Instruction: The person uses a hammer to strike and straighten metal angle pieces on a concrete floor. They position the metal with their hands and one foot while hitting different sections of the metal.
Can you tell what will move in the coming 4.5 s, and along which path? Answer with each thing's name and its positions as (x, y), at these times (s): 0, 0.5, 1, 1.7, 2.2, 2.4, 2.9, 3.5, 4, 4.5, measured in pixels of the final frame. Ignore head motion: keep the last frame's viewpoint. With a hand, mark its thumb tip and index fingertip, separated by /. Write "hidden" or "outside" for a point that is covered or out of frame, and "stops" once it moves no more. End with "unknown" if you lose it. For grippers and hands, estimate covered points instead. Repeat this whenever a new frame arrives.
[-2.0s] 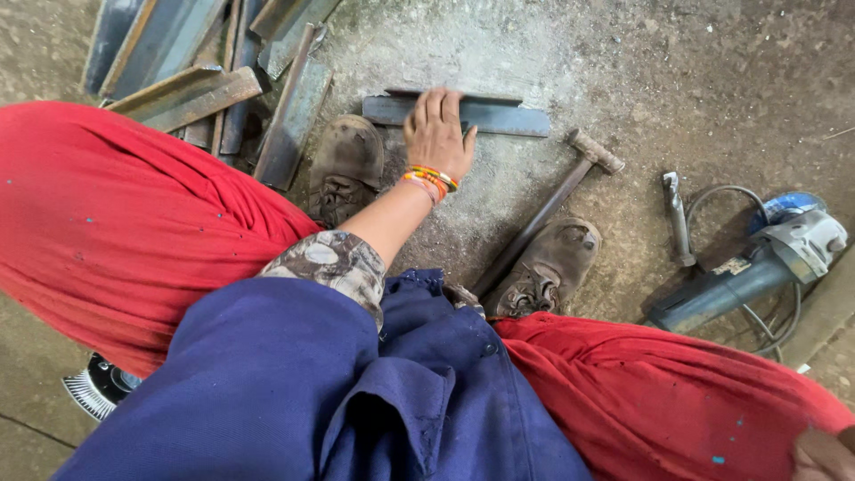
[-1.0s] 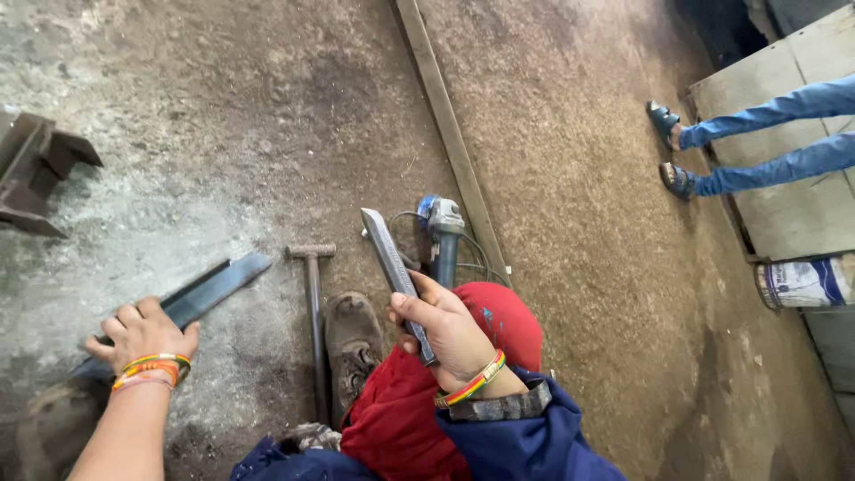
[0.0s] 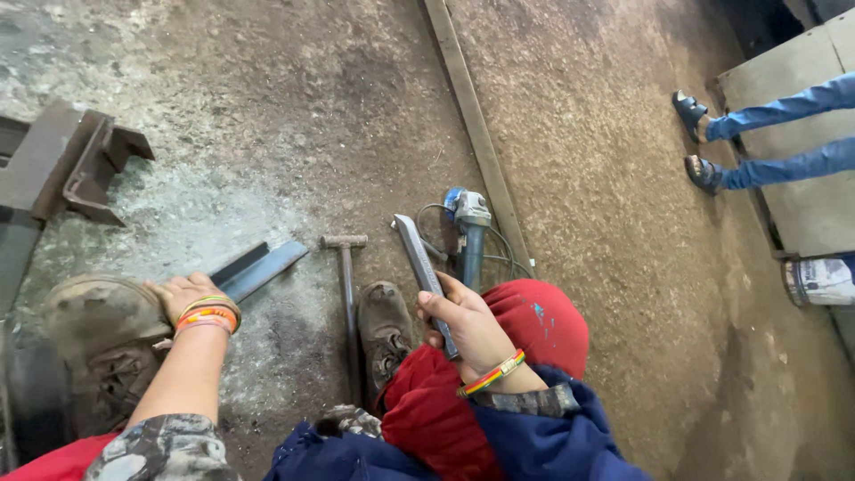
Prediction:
blue-grey steel angle piece: (230, 283) (239, 296) (253, 274) (228, 282) (233, 285) (233, 283) (233, 285) (231, 288) (231, 293) (235, 299)
flat metal file: (426, 285) (397, 296) (433, 295) (343, 285) (324, 280) (319, 265) (314, 271) (320, 282) (310, 277) (320, 294)
left hand: (219, 297)/(192, 282) (226, 306)/(202, 287) (226, 281)/(208, 258) (233, 296)/(217, 262) (252, 295)/(212, 259) (252, 297)/(216, 260) (250, 300)/(214, 263) (251, 305)/(214, 269) stops
right hand: (420, 296)/(412, 278) (397, 306)/(391, 294) (432, 310)/(422, 300) (344, 292)/(341, 288) (328, 281)/(322, 266) (327, 269)/(322, 259) (321, 278)/(319, 268) (327, 282)/(324, 272) (318, 280)/(320, 268) (320, 290)/(323, 278)

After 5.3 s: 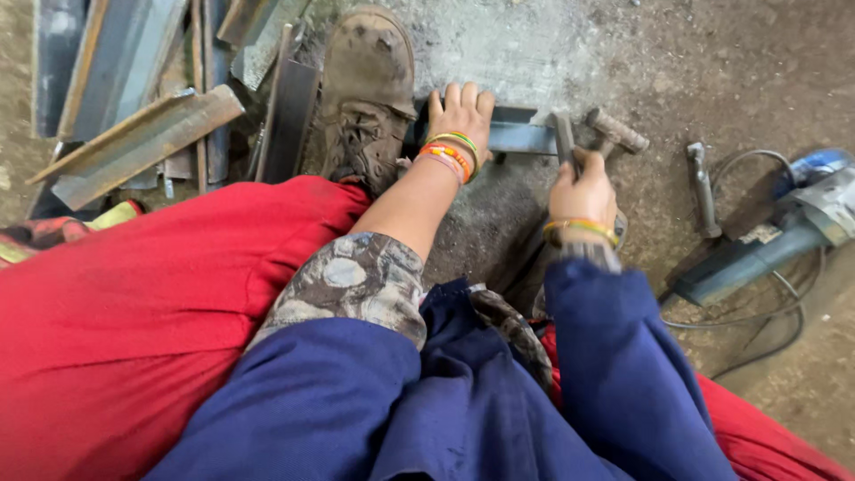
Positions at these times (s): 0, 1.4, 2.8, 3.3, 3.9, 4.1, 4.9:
flat metal file: (568, 154) (570, 156) (540, 165) (567, 160) (569, 162) (545, 199) (556, 173)
left hand: (487, 153)/(484, 99) (486, 150)/(483, 89) (478, 138)/(476, 94) (486, 164)/(473, 109) (486, 156)/(485, 102) (470, 157)/(466, 96) (474, 154)/(472, 100)
right hand: (566, 174)/(577, 164) (573, 176)/(580, 166) (542, 176)/(548, 166) (566, 176)/(571, 170) (560, 177)/(573, 179) (544, 204)/(556, 195) (554, 191)/(566, 184)

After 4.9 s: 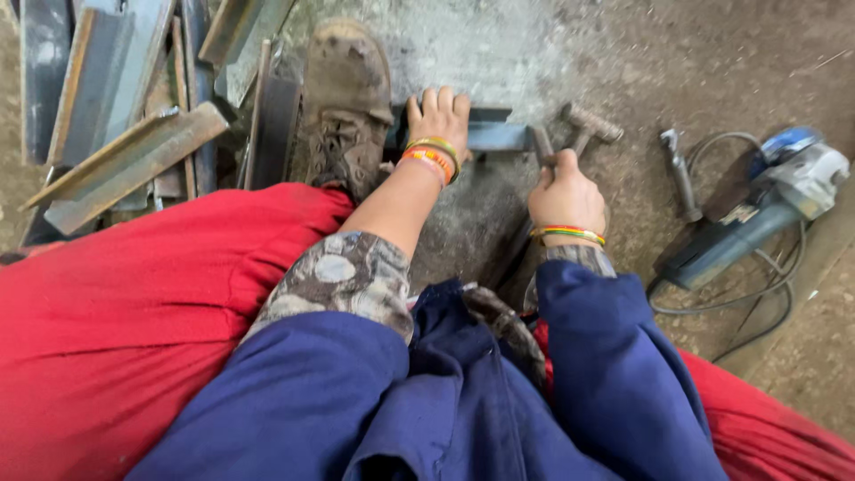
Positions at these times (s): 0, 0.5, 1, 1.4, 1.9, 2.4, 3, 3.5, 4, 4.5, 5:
flat metal file: (548, 159) (543, 182) (544, 150) (523, 180) (530, 149) (528, 147) (540, 171) (548, 167) (545, 159) (553, 179) (548, 169)
right hand: (547, 176)/(558, 169) (543, 183)/(553, 176) (541, 167)/(554, 163) (523, 185)/(535, 176) (528, 171)/(541, 163) (525, 174)/(539, 165) (535, 185)/(550, 174) (546, 183)/(562, 174) (543, 181)/(559, 176) (546, 186)/(562, 178) (549, 179)/(559, 177)

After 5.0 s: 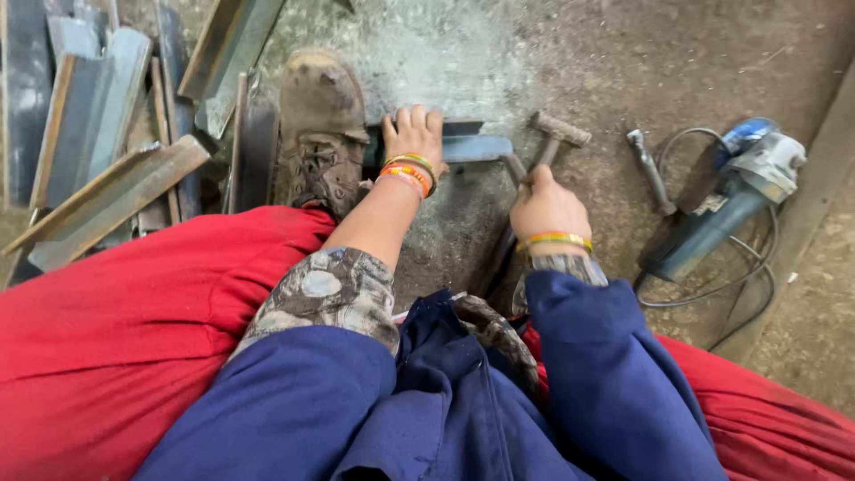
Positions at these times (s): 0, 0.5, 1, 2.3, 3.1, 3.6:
flat metal file: (522, 180) (533, 185) (525, 165) (525, 165) (522, 182) (541, 154)
left hand: (448, 168)/(434, 117) (450, 171)/(439, 121) (451, 170)/(440, 121) (451, 163)/(438, 113) (451, 164)/(440, 112) (464, 167)/(452, 117)
right hand: (525, 190)/(534, 187) (530, 190)/(541, 184) (523, 184)/(536, 177) (523, 182)/(537, 172) (522, 189)/(535, 182) (536, 179)/(544, 166)

